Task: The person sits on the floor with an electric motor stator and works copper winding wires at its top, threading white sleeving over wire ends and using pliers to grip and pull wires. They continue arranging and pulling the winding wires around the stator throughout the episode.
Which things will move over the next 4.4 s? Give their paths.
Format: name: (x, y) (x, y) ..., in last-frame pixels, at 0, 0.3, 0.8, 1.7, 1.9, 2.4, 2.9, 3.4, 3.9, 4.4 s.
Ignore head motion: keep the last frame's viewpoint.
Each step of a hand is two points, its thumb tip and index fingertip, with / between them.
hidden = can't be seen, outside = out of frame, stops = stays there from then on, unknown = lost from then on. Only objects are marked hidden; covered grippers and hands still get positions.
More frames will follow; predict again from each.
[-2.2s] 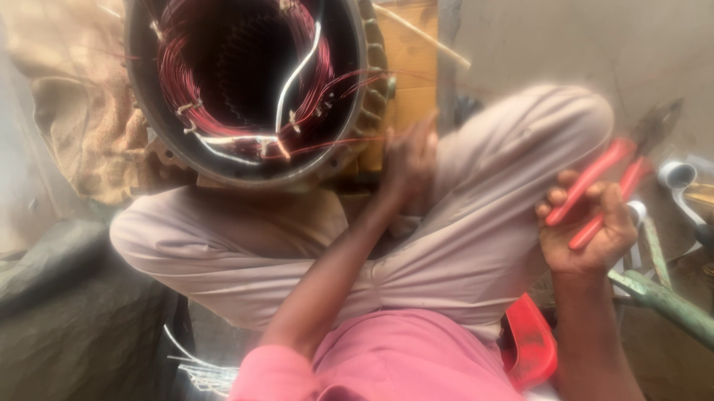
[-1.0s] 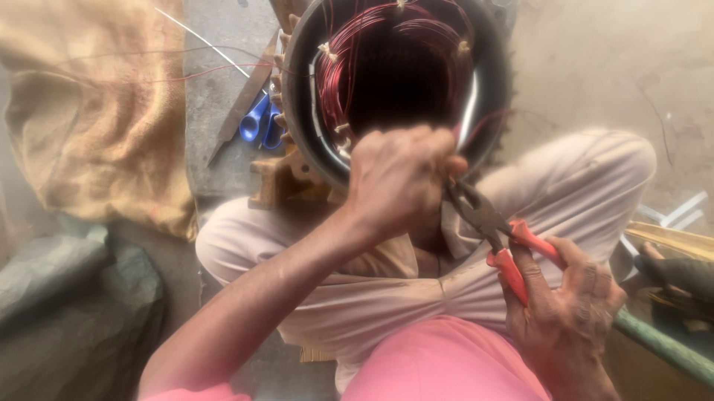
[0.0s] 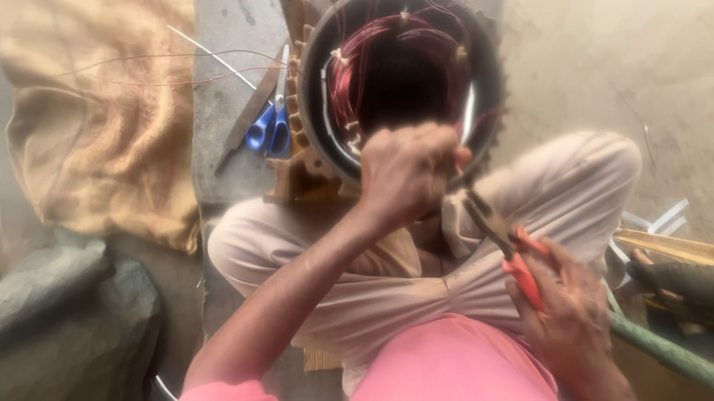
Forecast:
red-handled pliers: (512, 246) (510, 224) (505, 253) (483, 244) (501, 244) (495, 230) (496, 277) (498, 224) (495, 252) (493, 218)
left hand: (464, 150)/(448, 166) (465, 148)/(448, 165) (464, 151)/(449, 165) (461, 148)/(444, 162) (453, 150)/(446, 166) stops
right hand: (511, 286)/(514, 253) (509, 262)/(524, 232) (515, 286)/(499, 270) (515, 269)/(487, 259) (501, 278)/(497, 250) (492, 257)/(499, 236) (499, 316)/(480, 288) (493, 253)/(509, 227) (506, 286)/(485, 276) (489, 247)/(499, 219)

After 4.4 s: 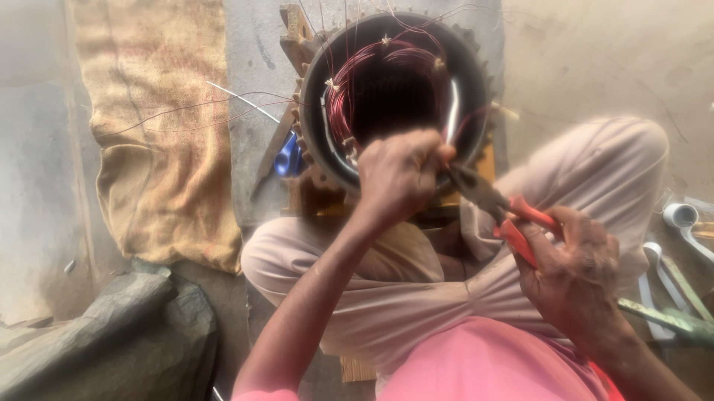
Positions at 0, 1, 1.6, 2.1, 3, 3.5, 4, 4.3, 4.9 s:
red-handled pliers: (509, 216) (587, 239) hidden hidden outside (319, 369) (324, 367) (331, 357) (326, 357)
long white sleeving: hidden hidden hidden outside (251, 395) (281, 372) (280, 378) stops
left hand: (448, 149)/(440, 164) (366, 173)/(362, 169) outside/(249, 399) (218, 400)/outside (259, 391)/(257, 390) (294, 365)/(288, 362) (290, 370)/(285, 369) (285, 373)/(287, 374) (286, 363)/(283, 368)
right hand: (507, 246)/(515, 217) (595, 283)/(575, 262) (495, 206)/(471, 186) (470, 214)/(446, 181) outside (342, 384)/(342, 381) (355, 393)/(350, 381) (378, 374)/(339, 365) (349, 374)/(335, 367)

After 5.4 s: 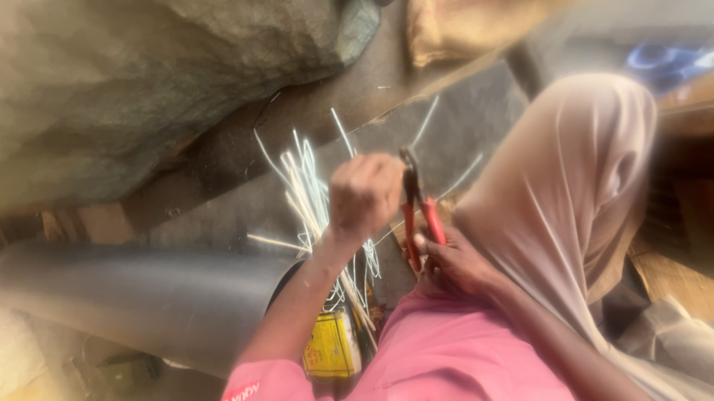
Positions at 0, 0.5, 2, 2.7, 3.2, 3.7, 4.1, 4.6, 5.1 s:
red-handled pliers: (418, 207) (425, 204) (397, 225) (397, 230) (404, 222) (415, 216) (407, 214) (478, 248) (478, 248)
long white sleeving: (405, 168) (413, 167) (338, 250) (339, 256) (346, 255) hidden hidden hidden hidden
short white sleeve piece: hidden hidden hidden hidden hidden hidden (409, 194) (617, 301) outside
left hand: (397, 162)/(393, 178) (412, 181)/(412, 186) (369, 210)/(368, 212) (366, 211)/(366, 215) (376, 202)/(374, 208) (336, 188)/(336, 198) (401, 204)/(394, 203) (593, 301)/(593, 289) outside
right hand: (412, 235)/(404, 241) (420, 243)/(404, 229) (400, 243)/(387, 225) (398, 243)/(394, 229) (400, 242)/(396, 249) (398, 224)/(402, 202) (395, 233)/(411, 191) (626, 321)/(649, 309) outside

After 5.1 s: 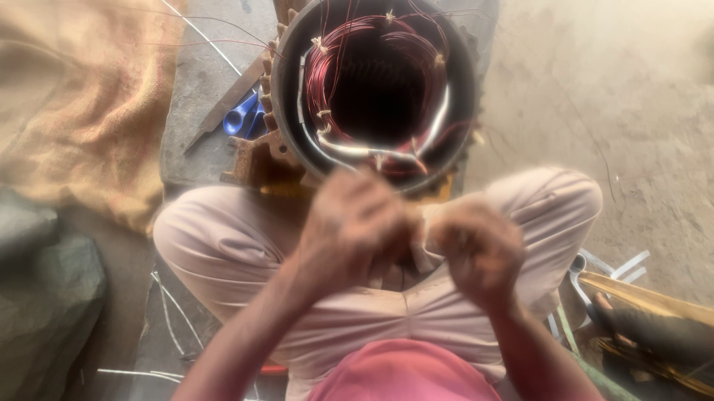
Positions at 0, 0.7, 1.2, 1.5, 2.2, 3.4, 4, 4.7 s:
short white sleeve piece: (425, 228) (438, 174) (440, 172) (441, 169) (440, 164) (433, 154) hidden hidden
left hand: (425, 225)/(414, 212) (424, 164)/(407, 153) (427, 161)/(407, 155) (426, 160)/(409, 154) (425, 154)/(411, 151) (426, 157)/(413, 151) (421, 151)/(414, 150) (426, 164)/(415, 144)
right hand: (435, 223)/(436, 222) (443, 184)/(447, 180) (443, 180)/(447, 177) (450, 179)/(447, 178) (451, 172)/(441, 176) (431, 162)/(442, 160) (436, 157)/(443, 165) (440, 150)/(443, 161)

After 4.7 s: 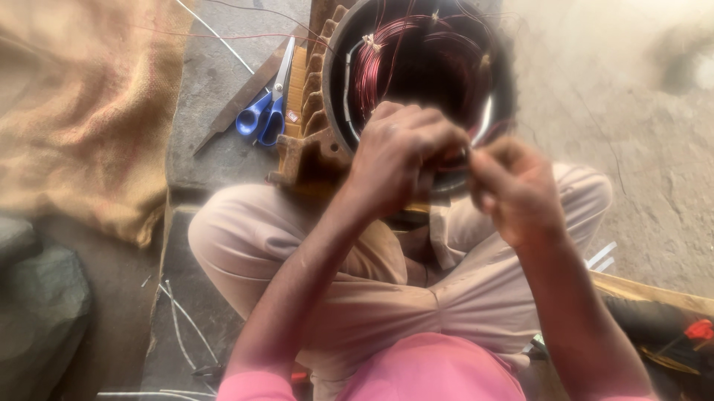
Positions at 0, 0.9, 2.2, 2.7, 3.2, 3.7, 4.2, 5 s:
white-sleeved copper lead wire: (483, 127) (489, 128) (429, 147) (428, 140) (431, 140) (429, 146) (425, 140) (432, 141)
left hand: (469, 168)/(457, 149) (455, 158)/(461, 141) (403, 139)/(401, 144) (404, 140)/(402, 142) (413, 141)/(412, 138) (423, 142)/(416, 148) (418, 137)/(408, 147) (423, 136)/(419, 145)
right hand: (478, 155)/(480, 165) (470, 171)/(489, 149) (455, 164)/(444, 154) (454, 151)/(445, 143) (444, 144)/(456, 145) (441, 146)/(442, 146) (439, 136)/(445, 142) (440, 145)/(447, 140)

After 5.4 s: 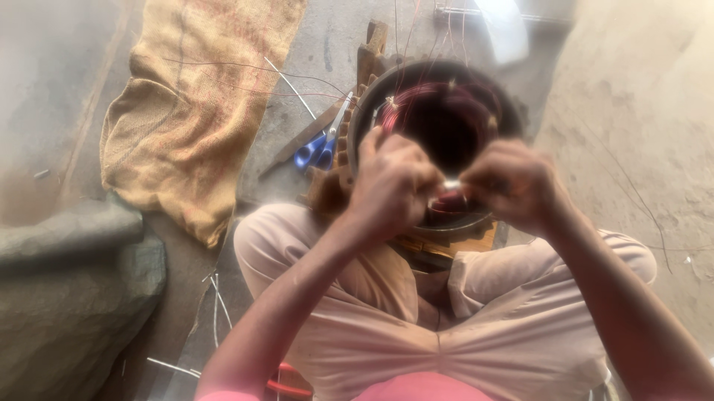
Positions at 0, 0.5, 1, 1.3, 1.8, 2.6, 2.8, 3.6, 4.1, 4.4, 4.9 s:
white-sleeved copper lead wire: (451, 184) (454, 185) (469, 180) (444, 186) (433, 194) (453, 185) (454, 180) (446, 198) (455, 201) (465, 199) (468, 199)
left hand: (443, 183)/(435, 190) (445, 182)/(438, 186) (466, 184)/(464, 192) (424, 194)/(416, 185) (423, 201)/(392, 198) (413, 198)/(390, 198) (401, 174)/(396, 177) (398, 186)/(402, 185) (405, 191)/(408, 186) (402, 196)/(407, 184) (399, 187)/(391, 179)
right hand: (463, 181)/(470, 185) (470, 186)/(472, 182) (474, 188)/(475, 186) (461, 205)/(464, 182) (451, 187)/(465, 199) (492, 183)/(494, 166) (500, 177)/(510, 154) (485, 190)/(477, 185) (498, 175)/(502, 179) (514, 172)/(514, 174) (522, 177)/(530, 179)

